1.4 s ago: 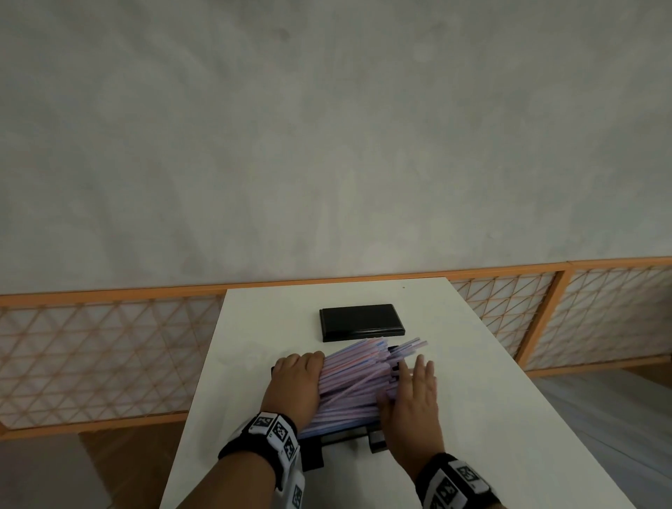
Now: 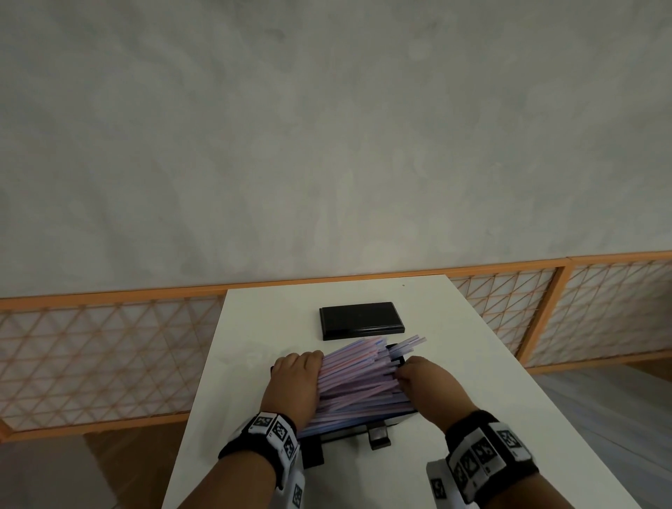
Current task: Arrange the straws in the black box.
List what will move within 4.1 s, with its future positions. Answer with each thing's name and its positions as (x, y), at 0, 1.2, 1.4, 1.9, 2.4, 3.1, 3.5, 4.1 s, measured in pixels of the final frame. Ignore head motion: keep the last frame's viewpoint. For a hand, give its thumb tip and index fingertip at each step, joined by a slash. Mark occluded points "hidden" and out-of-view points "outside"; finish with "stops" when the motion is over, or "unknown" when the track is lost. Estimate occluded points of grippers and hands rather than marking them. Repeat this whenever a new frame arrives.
bundle of pastel purple straws: (352, 384) (350, 379) (349, 378) (349, 375) (350, 374) (345, 372) (346, 375) (349, 383)
single pale purple straw: hidden hidden hidden hidden hidden hidden (361, 491) (340, 481)
left hand: (312, 408)/(321, 372) (312, 389)/(322, 367) (316, 393)/(322, 369) (313, 410)/(320, 373) (312, 410)/(320, 366) (313, 396)/(321, 367) (310, 394)/(317, 370) (311, 405)/(318, 370)
right hand: (400, 375)/(393, 374) (355, 450)/(353, 455) (352, 437)/(343, 429) (342, 447)/(351, 427) (341, 439)/(345, 422) (351, 396)/(368, 396) (346, 437)/(353, 426) (358, 480)/(356, 477)

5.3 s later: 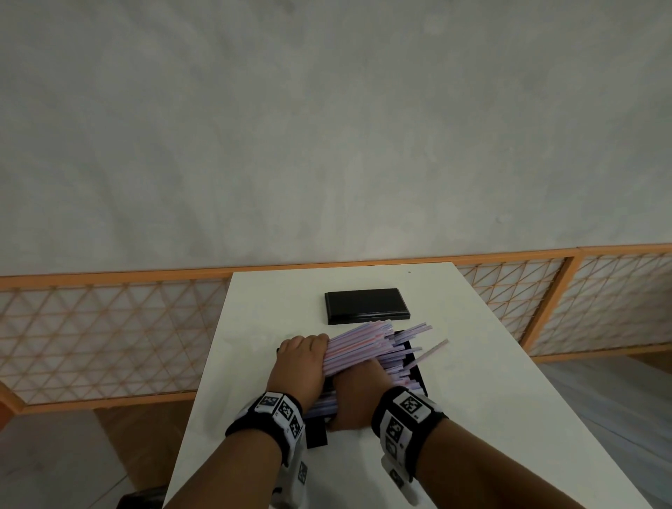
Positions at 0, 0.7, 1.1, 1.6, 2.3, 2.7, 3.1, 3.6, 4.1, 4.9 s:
left hand: (318, 382)/(324, 355) (319, 384)/(325, 356) (320, 382)/(325, 355) (319, 378)/(324, 354) (318, 381)/(326, 355) (321, 353)/(328, 331) (317, 379)/(324, 354) (320, 378)/(326, 355) (318, 373)/(325, 354) (320, 367)/(324, 351)
right hand: (323, 423)/(329, 382) (329, 434)/(328, 385) (319, 428)/(321, 377) (326, 411)/(332, 372) (392, 366)/(382, 355) (369, 395)/(370, 386) (335, 428)/(336, 379) (324, 434)/(315, 371) stops

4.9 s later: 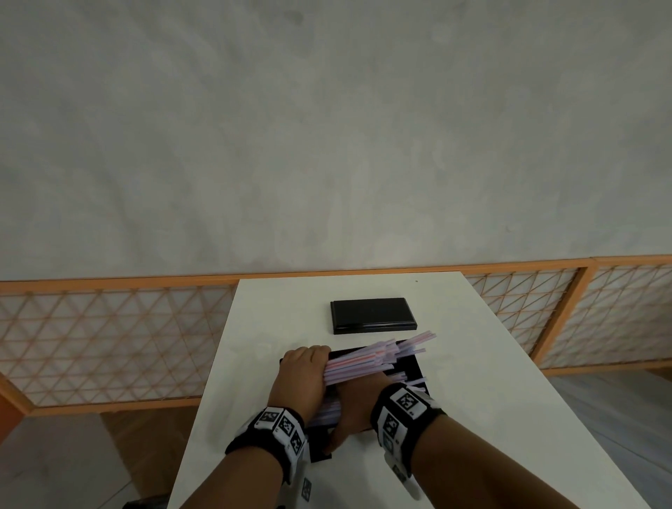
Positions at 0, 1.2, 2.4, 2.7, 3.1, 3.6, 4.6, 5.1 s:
bundle of pastel purple straws: (356, 368) (358, 372) (361, 364) (361, 364) (361, 382) stops
left hand: (324, 380)/(329, 362) (326, 380)/(333, 367) (326, 408)/(342, 367) (331, 403)/(340, 361) (324, 368)/(340, 335) (321, 374)/(341, 342) (330, 377)/(338, 336) (328, 371)/(337, 336)
right hand: (326, 446)/(320, 386) (333, 425)/(329, 395) (325, 398)/(328, 362) (325, 395)/(327, 365) (402, 351)/(407, 359) (443, 343)/(437, 340) (400, 361)/(408, 335) (336, 434)/(324, 399)

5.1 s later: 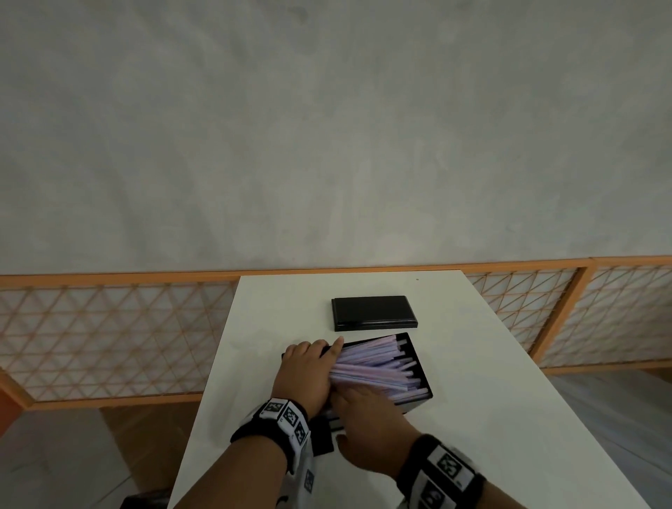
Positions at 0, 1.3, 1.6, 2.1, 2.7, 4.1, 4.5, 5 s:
left hand: (330, 367)/(340, 332) (331, 372)/(343, 335) (332, 371)/(344, 335) (336, 377)/(344, 336) (334, 378)/(344, 336) (334, 373)/(344, 336) (336, 380)/(342, 335) (326, 371)/(341, 334)
right hand: (339, 429)/(326, 395) (316, 426)/(314, 394) (321, 424)/(313, 392) (321, 422)/(312, 393) (317, 410)/(325, 375) (314, 412)/(318, 378) (333, 398)/(330, 379) (339, 385)/(341, 365)

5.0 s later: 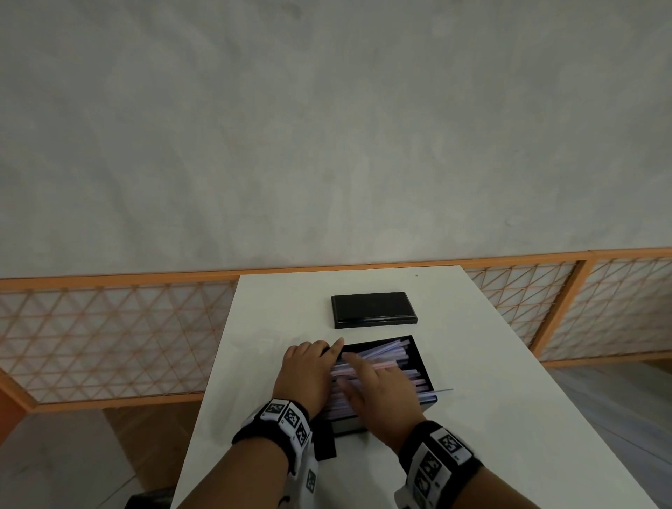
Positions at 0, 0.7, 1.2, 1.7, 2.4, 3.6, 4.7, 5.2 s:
left hand: (326, 369)/(340, 331) (362, 399)/(347, 360) (361, 403)/(343, 355) (357, 406)/(342, 364) (340, 397)/(332, 382) (337, 386)/(335, 374) (326, 391)/(331, 378) (324, 392)/(330, 378)
right hand: (339, 382)/(341, 362) (393, 348)/(382, 331) (360, 366)/(358, 352) (378, 361)/(397, 338) (343, 441)/(345, 393) (342, 426)/(339, 392) (330, 449)/(329, 404) (324, 437)/(333, 382)

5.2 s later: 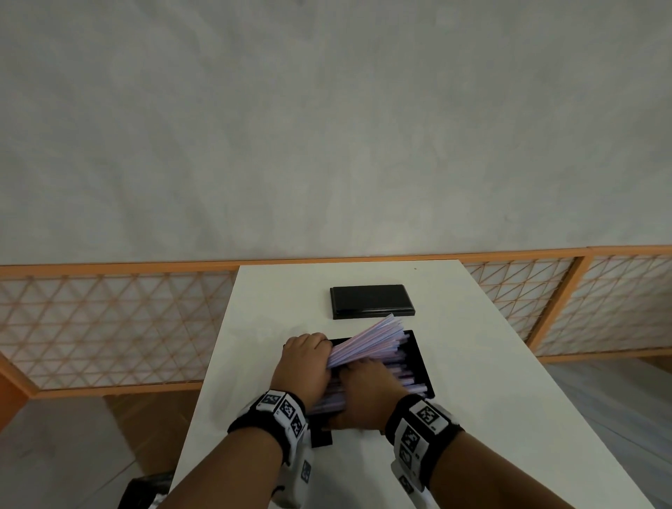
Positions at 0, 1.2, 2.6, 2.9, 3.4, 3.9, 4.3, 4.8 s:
bundle of pastel purple straws: (359, 354) (360, 354) (344, 361) (349, 369) (351, 366) (352, 368) (356, 364) (359, 363)
small bunch of pink straws: hidden hidden (356, 327) (349, 340) (353, 341) (352, 333) (357, 324) (366, 308)
left hand: (321, 379)/(328, 366) (322, 374)/(328, 366) (339, 371)/(334, 348) (342, 372)/(336, 351) (342, 374)/(339, 355) (342, 375)/(339, 353) (343, 373)/(338, 339) (342, 365)/(320, 320)
right hand: (321, 422)/(331, 370) (321, 413)/(320, 368) (349, 366)/(351, 354) (359, 334)/(357, 326) (364, 324)/(364, 330) (357, 318)/(366, 325) (366, 311)/(369, 318) (385, 290)/(389, 293)

